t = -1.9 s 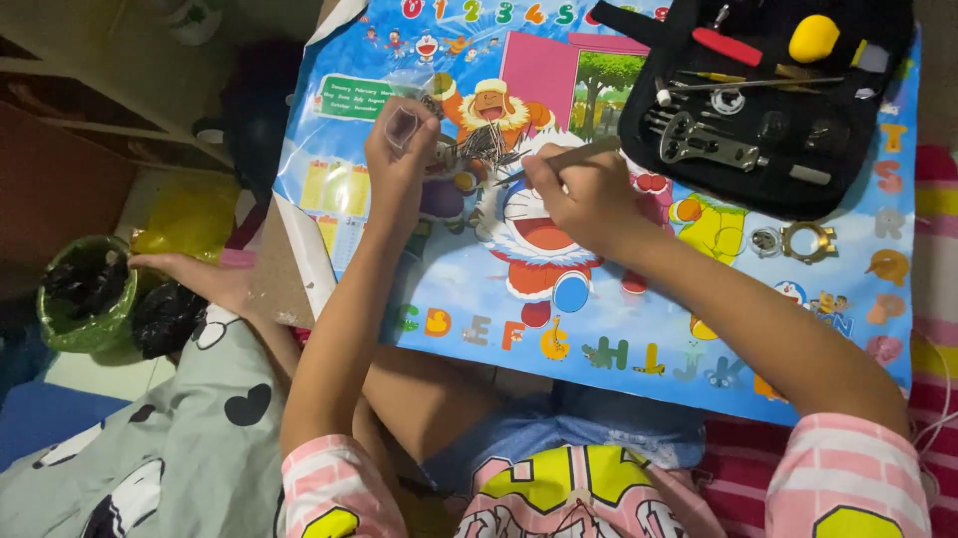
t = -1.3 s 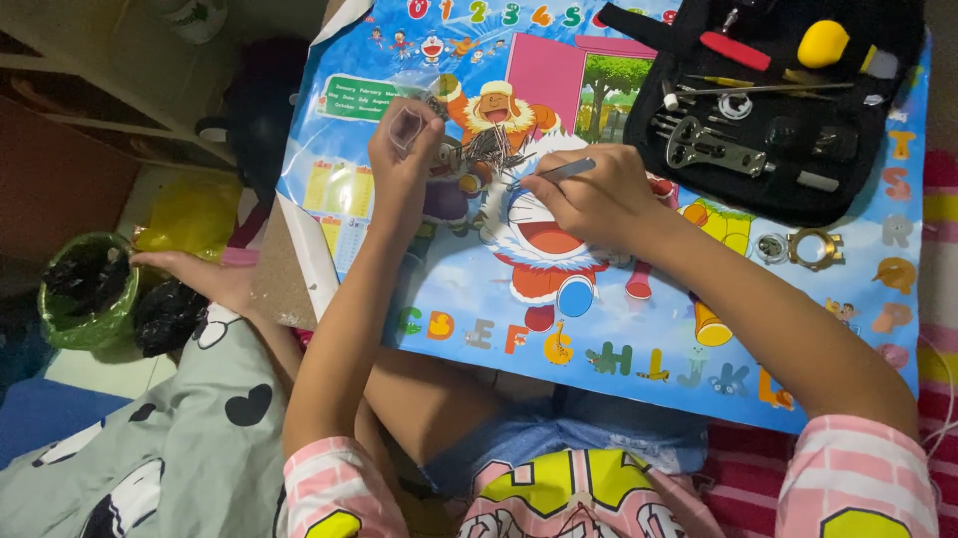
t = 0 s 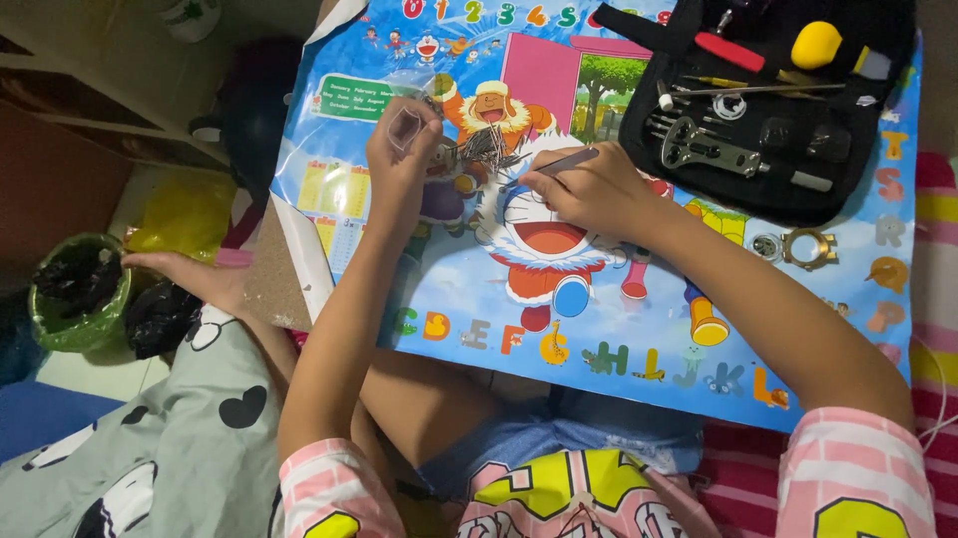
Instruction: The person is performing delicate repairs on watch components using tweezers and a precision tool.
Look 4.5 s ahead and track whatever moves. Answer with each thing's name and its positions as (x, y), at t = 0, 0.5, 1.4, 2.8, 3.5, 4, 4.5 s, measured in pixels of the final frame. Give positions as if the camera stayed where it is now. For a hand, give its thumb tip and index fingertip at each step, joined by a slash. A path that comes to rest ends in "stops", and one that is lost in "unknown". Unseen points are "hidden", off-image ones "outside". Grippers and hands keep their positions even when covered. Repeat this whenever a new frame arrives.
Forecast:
metal tweezers: (549, 167) (546, 179) (549, 181) (535, 183) stops
left hand: (440, 128)/(435, 125) (450, 133)/(438, 128) (409, 117)/(418, 112) (424, 114)/(433, 120) (425, 121)/(428, 115) stops
right hand: (530, 179)/(545, 183) (522, 186)/(534, 187) (528, 180)/(559, 193) (509, 184)/(537, 191) stops

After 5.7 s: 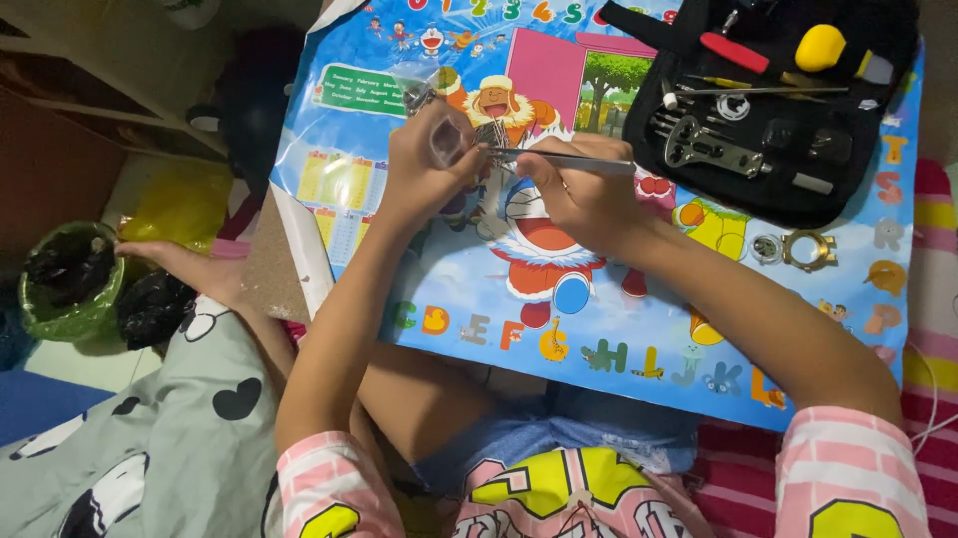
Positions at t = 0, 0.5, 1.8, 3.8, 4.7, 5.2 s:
metal tweezers: (561, 160) (554, 167) (572, 219) hidden hidden hidden
small clear plastic container: (446, 142) (465, 161) (452, 149) (472, 160) stops
left hand: (486, 152)/(469, 139) (503, 167)/(489, 149) (494, 149)/(477, 149) (503, 171)/(490, 158) stops
right hand: (521, 154)/(533, 173) (507, 156)/(519, 179) (563, 243)/(630, 234) unknown

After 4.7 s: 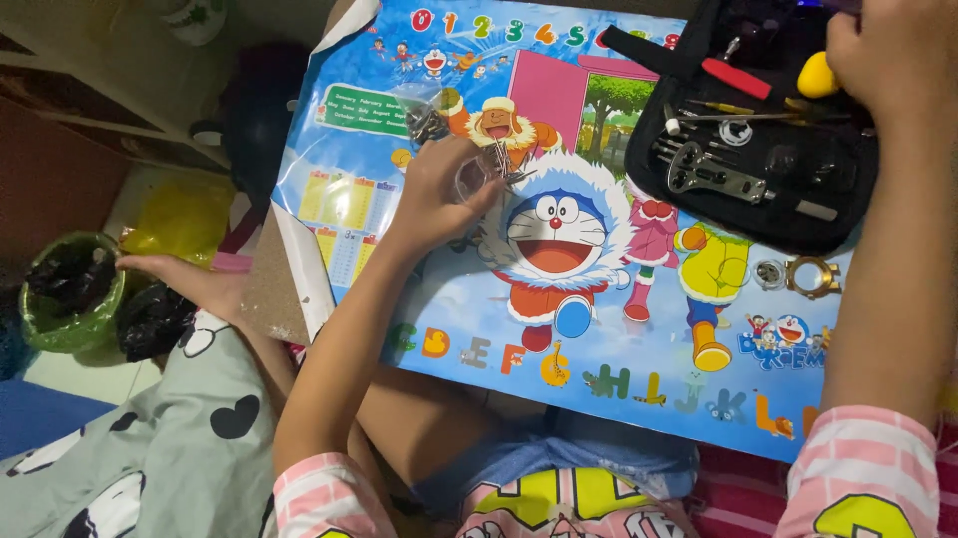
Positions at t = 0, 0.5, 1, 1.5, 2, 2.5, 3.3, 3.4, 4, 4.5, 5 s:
metal tweezers: hidden hidden hidden hidden (615, 138) hidden hidden hidden outside (829, 22) hidden
small clear plastic container: (470, 179) (472, 177) (475, 182) (453, 165) (457, 169) (454, 172) (455, 173) (454, 173) (459, 170) (455, 174) (455, 177)
left hand: (503, 188)/(488, 177) (503, 185)/(489, 174) (508, 185)/(494, 175) (488, 170)/(475, 166) (493, 173)/(478, 167) (490, 175)/(479, 172) (489, 178)/(476, 173) stops

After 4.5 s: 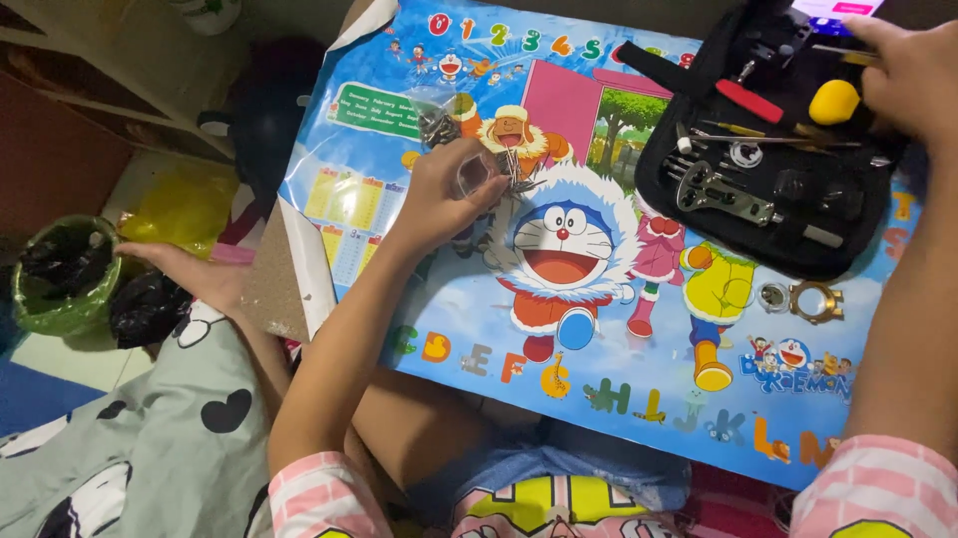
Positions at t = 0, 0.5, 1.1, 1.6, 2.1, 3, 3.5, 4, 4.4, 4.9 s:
metal tweezers: (846, 52) hidden hidden (599, 112) (544, 145) (545, 172) (557, 168) stops
small clear plastic container: (473, 175) (473, 178) (472, 175) (457, 157) (436, 149) (440, 148) (443, 152) (440, 153) (450, 160) (450, 161)
left hand: (508, 182)/(493, 180) (506, 186)/(497, 179) (505, 181)/(495, 176) (492, 170)/(478, 158) (476, 139)/(456, 150) (476, 148)/(463, 147) (480, 149)/(465, 148) (476, 151)/(464, 149) (483, 158)/(470, 158) (486, 158)/(471, 159)
right hand: (886, 61)/(863, 12) (905, 55)/outside (874, 40)/outside (608, 108)/(561, 130) (531, 147)/(506, 127) (521, 172)/(525, 175) (533, 173)/(539, 176) (540, 188)/(537, 179) stops

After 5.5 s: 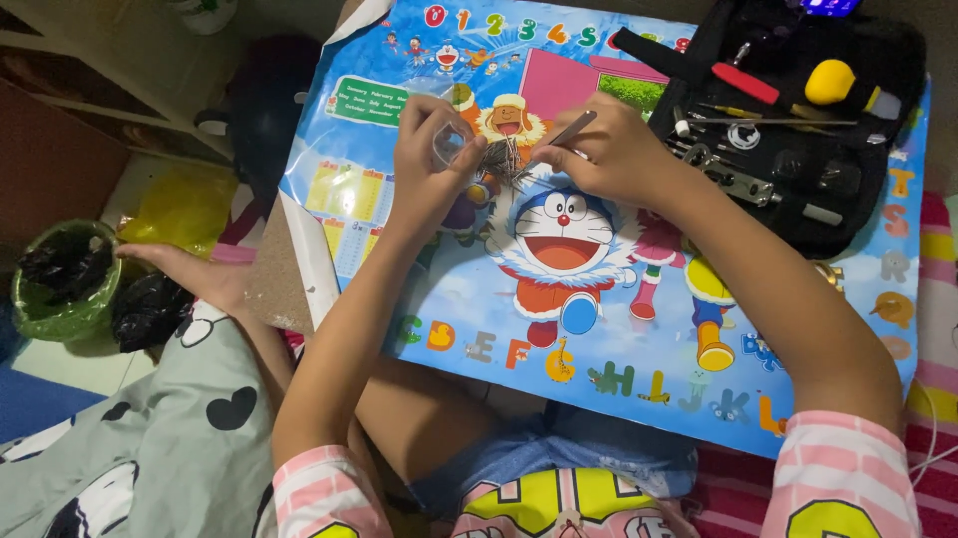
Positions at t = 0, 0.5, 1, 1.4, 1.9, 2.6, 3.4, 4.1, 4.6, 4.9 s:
metal tweezers: (555, 142) (558, 131) (560, 125) (566, 120) (574, 111) (591, 114) (545, 167) (562, 153) (556, 147) (572, 147)
small clear plastic container: (451, 145) (448, 143) (449, 143) (451, 144) (452, 146) (477, 170) (482, 179) (468, 182) (460, 159) (459, 158)
left hand: (487, 142)/(470, 140) (486, 140)/(468, 142) (488, 140)/(471, 144) (488, 141)/(471, 142) (489, 144)/(472, 146) (512, 173)/(494, 166) (519, 179)/(490, 179) (501, 168)/(479, 184) (501, 158)/(474, 153) (501, 157)/(473, 151)
right hand: (537, 156)/(546, 157) (536, 151)/(560, 167) (536, 147)/(563, 168) (542, 140)/(563, 163) (547, 123)/(564, 149) (560, 116)/(531, 140) (506, 170)/(498, 188) (544, 156)/(505, 157) (534, 167)/(549, 167) (556, 174)/(569, 173)

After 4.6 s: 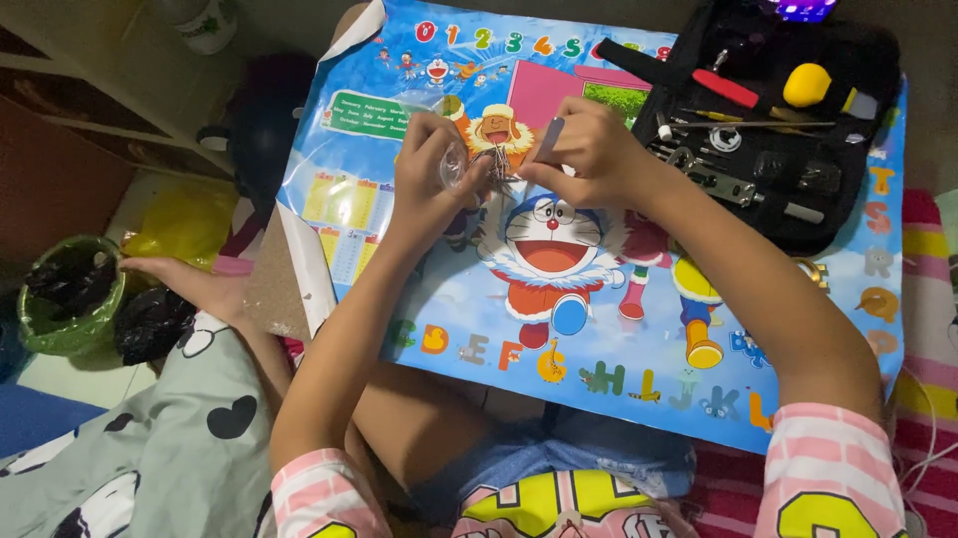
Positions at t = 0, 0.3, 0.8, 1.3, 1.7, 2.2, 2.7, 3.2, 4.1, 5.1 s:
metal tweezers: (545, 151) (560, 151) (570, 167) (584, 175) (594, 196) (613, 165) (595, 175) (592, 181) (530, 145) (532, 160)
small clear plastic container: (452, 164) (450, 163) (451, 167) (450, 164) (447, 165) (449, 171) (451, 173) (454, 174) (468, 182) (447, 171)
left hand: (491, 162)/(466, 158) (492, 162)/(465, 157) (488, 159)/(463, 165) (488, 157)/(462, 165) (486, 160)/(462, 155) (487, 164)/(465, 170) (488, 165)/(463, 172) (490, 168)/(467, 175) (502, 184)/(483, 171) (484, 164)/(466, 170)
right hand: (525, 171)/(539, 171) (546, 177)/(558, 176) (543, 181)/(557, 180) (557, 183)/(564, 183) (565, 189)/(573, 207) (584, 166)/(591, 187) (571, 176)/(586, 199) (571, 186)/(574, 202) (494, 157)/(506, 170) (513, 164)/(569, 185)

